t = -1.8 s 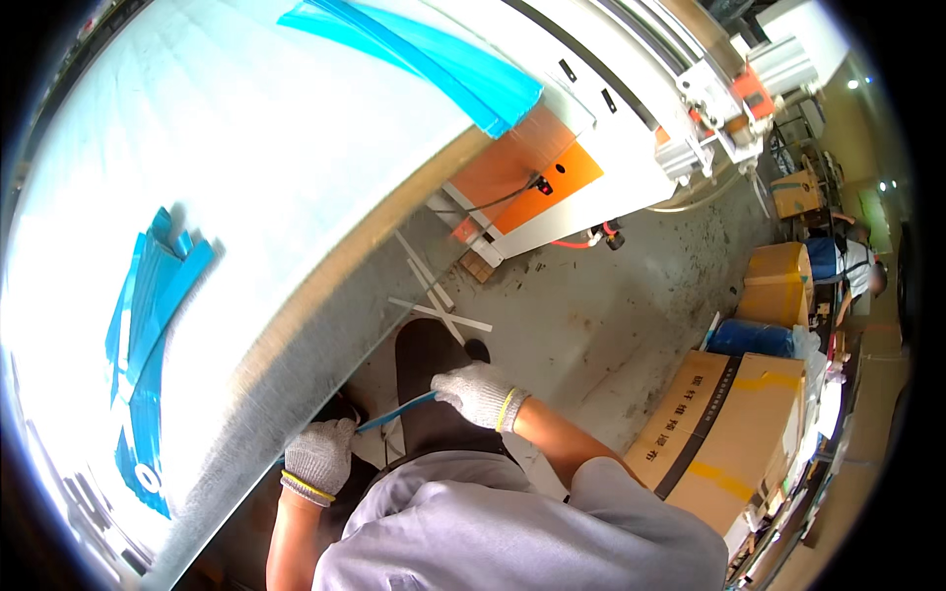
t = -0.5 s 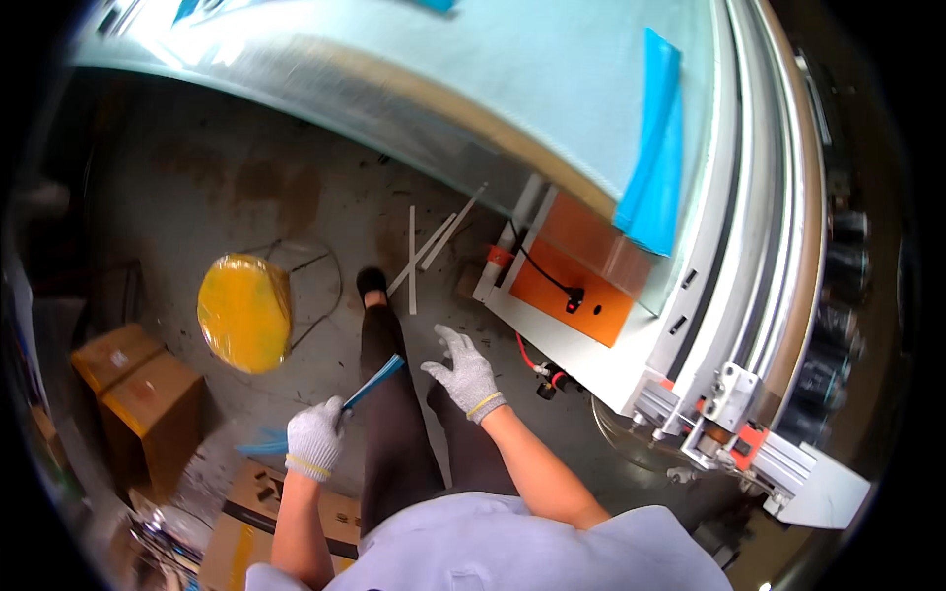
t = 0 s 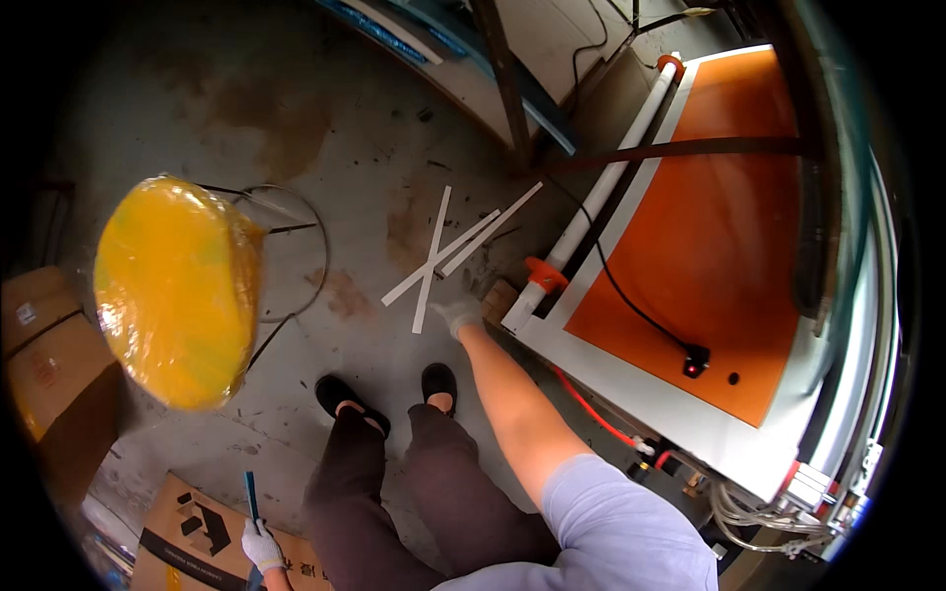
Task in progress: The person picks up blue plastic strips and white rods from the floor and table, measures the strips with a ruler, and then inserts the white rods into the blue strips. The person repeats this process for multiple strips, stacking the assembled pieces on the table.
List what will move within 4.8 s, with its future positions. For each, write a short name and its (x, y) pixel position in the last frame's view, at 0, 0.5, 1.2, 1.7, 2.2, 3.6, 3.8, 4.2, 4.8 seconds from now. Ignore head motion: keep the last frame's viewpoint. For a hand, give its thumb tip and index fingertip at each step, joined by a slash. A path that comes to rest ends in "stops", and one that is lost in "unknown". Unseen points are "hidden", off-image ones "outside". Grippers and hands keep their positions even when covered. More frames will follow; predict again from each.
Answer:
bundle of blue plastic strips: (254, 529) (244, 472) (246, 438) (247, 437) (251, 460) hidden hidden hidden hidden
bunch of white-backed strips: (446, 254) (444, 257) (491, 238) (445, 262) (462, 249) hidden hidden hidden hidden
left hand: (253, 520)/(257, 524) (259, 497)/(264, 502) (262, 475)/(266, 482) (265, 472)/(269, 479) (256, 466)/(260, 473) unknown
right hand: (430, 305)/(468, 273) (424, 279)/(447, 256) (480, 248)/(492, 235) (425, 280)/(458, 255) (457, 259)/(459, 260) unknown

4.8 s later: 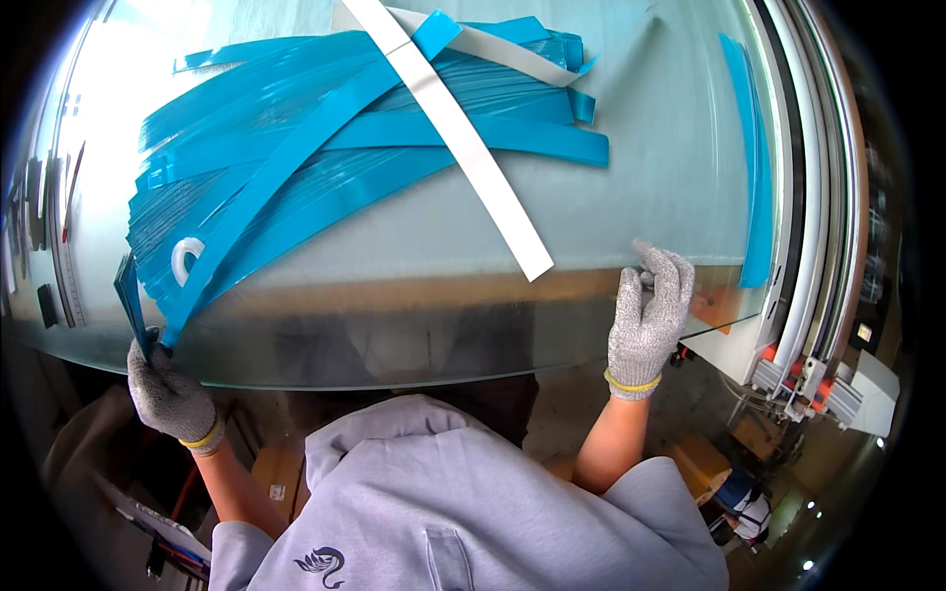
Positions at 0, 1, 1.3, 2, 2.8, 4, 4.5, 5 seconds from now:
bundle of blue plastic strips: (142, 328) (188, 384) (181, 398) (280, 413) (331, 308) (328, 422) (386, 507) (433, 508)
left hand: (150, 347)/(145, 329) (189, 404)/(185, 394) (190, 396)/(187, 388) (291, 377)/(286, 370) (368, 304)/(376, 288) (387, 388)/(385, 376) (404, 519)/(413, 473) (443, 513)/(448, 478)
right hand: (624, 273)/(636, 248) (624, 252)/(639, 244) (621, 258)/(636, 250) (369, 458)/(364, 390) (481, 307)/(490, 306) (484, 412)/(501, 409) (410, 519)/(403, 501) (446, 527)/(449, 508)

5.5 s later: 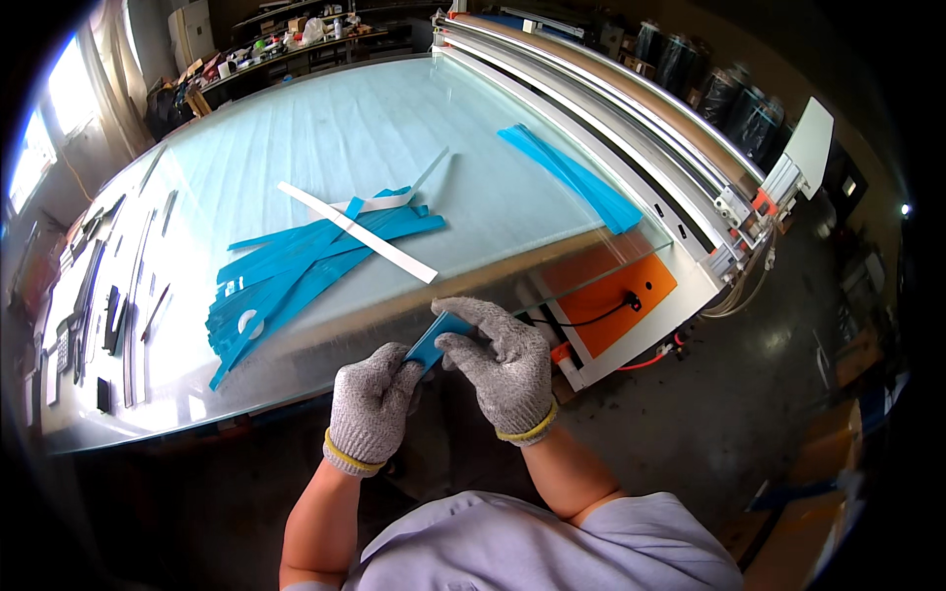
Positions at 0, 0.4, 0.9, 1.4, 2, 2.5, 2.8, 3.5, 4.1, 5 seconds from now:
bundle of blue plastic strips: (414, 359) (436, 373) (416, 365) (357, 340) (364, 357) (363, 356) (362, 369) (355, 359) (364, 348) (357, 350)
left hand: (417, 364)/(419, 372) (393, 409)/(393, 410) (357, 406)/(352, 400) (321, 359)/(318, 339) (328, 376)/(326, 356) (315, 378)/(312, 362) (286, 403)/(278, 381) (276, 389)/(271, 376) (323, 364)/(318, 351) (249, 388)/(249, 378)
right hand: (437, 344)/(438, 310) (539, 290)/(539, 277) (523, 293)/(522, 282) (467, 310)/(469, 304) (481, 331)/(473, 318) (480, 333)/(479, 320) (493, 341)/(486, 321) (491, 324)/(488, 312) (485, 321)/(485, 309) (487, 316)/(486, 311)

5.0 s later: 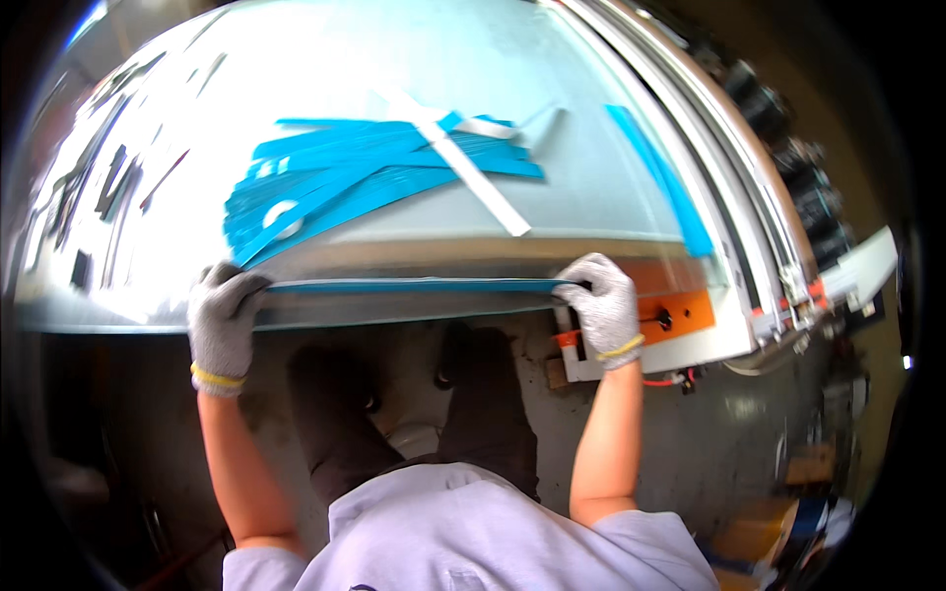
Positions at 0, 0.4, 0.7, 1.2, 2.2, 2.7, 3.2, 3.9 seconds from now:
bundle of blue plastic strips: (406, 285) (420, 270) (429, 263) (429, 289) (458, 311) (497, 329) (485, 347) (462, 331)
left hand: (254, 297)/(258, 285) (237, 285)/(244, 277) (238, 276)/(246, 268) (232, 296)/(237, 286) (239, 317)/(242, 310) (289, 335)/(293, 330) (335, 369)/(336, 354) (316, 366)/(316, 351)
right hand: (557, 290)/(559, 285) (523, 271)/(534, 270) (518, 268)/(528, 267) (547, 294)/(549, 295) (584, 310)/(585, 307) (628, 317)/(627, 310) (650, 311)/(652, 304) (649, 306)/(650, 297)

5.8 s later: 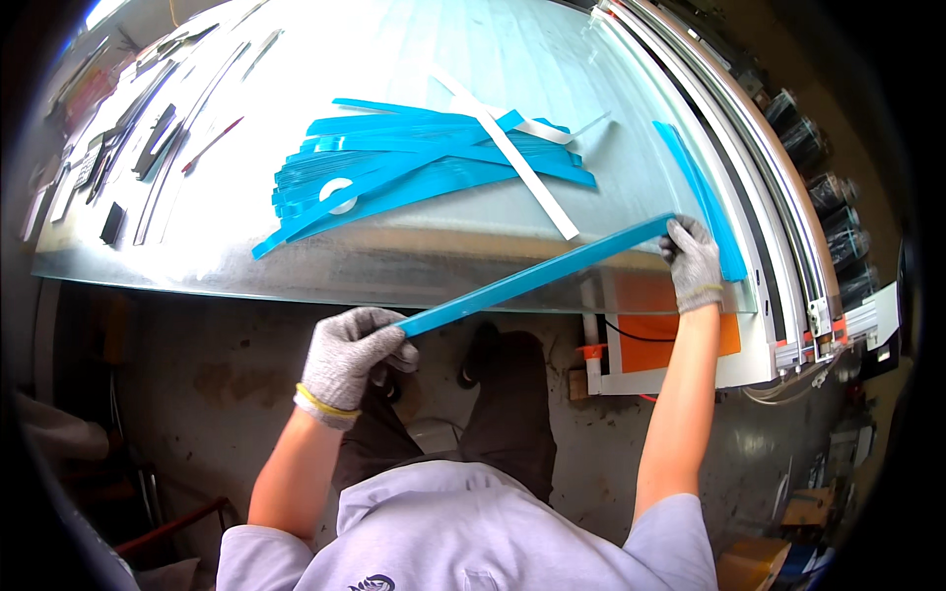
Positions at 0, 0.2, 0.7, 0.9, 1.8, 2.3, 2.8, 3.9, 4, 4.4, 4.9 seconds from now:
bundle of blue plastic strips: (540, 275) (542, 274) (550, 271) (587, 250) (627, 223) stops
steel ruler: (188, 140) (188, 140) (188, 140) (188, 140) (163, 190) (541, 336) (665, 365) (657, 340) (658, 338) (661, 338) (676, 341)
left hand: (398, 326)/(402, 325) (439, 338)/(446, 333) (478, 346)/(481, 337) (339, 290)/(336, 274) (127, 291)/(120, 277) (371, 368)/(388, 344) (527, 336)/(555, 296) (516, 328)/(551, 302) (516, 333)/(549, 303) (519, 326)/(550, 297) (525, 325)/(564, 295)
right hand: (671, 224)/(672, 219) (611, 276)/(603, 282) (503, 327)/(503, 351) (561, 299)/(562, 320) (579, 296)/(588, 269) (579, 389)/(595, 348) (627, 396)/(644, 357) (632, 378)/(638, 338) (631, 375)/(637, 336) (636, 376)/(642, 336) (648, 372)/(657, 330)

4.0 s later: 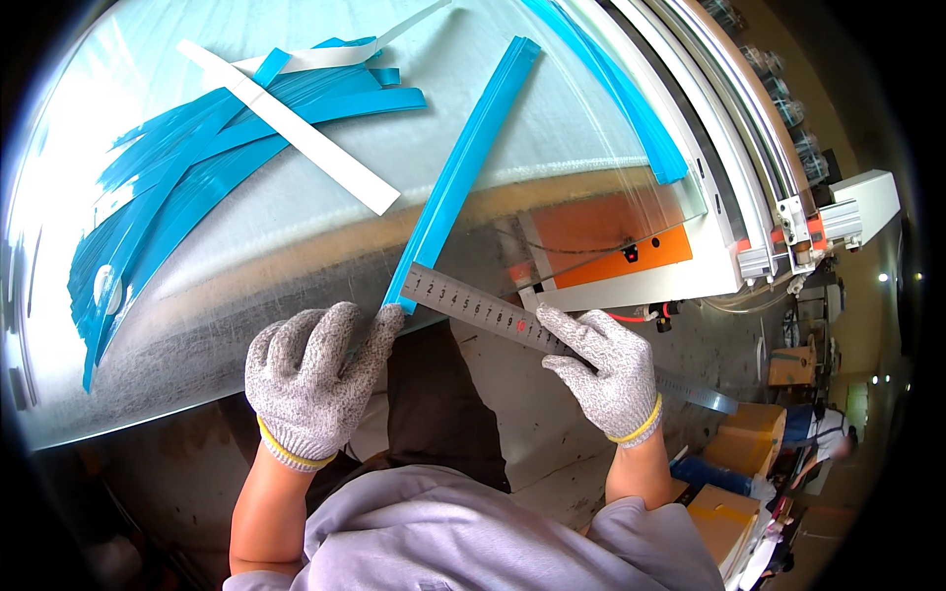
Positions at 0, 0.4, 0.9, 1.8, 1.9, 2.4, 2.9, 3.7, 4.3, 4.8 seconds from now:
steel ruler: (569, 343) (575, 343) (601, 342) (574, 344) (573, 344) (570, 339) (571, 340) (571, 345) (573, 425) (24, 289)
left hand: (366, 358)/(389, 314) (362, 354)/(384, 310) (371, 348)/(408, 299) (378, 348)/(387, 308) (379, 348)/(387, 308) (380, 349)/(388, 309) (382, 348)/(389, 310) (382, 347)/(389, 309) (292, 431)/(283, 409) (59, 389)/(52, 388)
right hand: (548, 361)/(545, 311) (555, 360)/(552, 309) (573, 351)/(574, 297) (555, 365)/(552, 312) (554, 363)/(551, 311) (545, 359)/(543, 308) (544, 360)/(542, 308) (547, 360)/(546, 310) (421, 465)/(364, 437) (428, 307)/(446, 238)

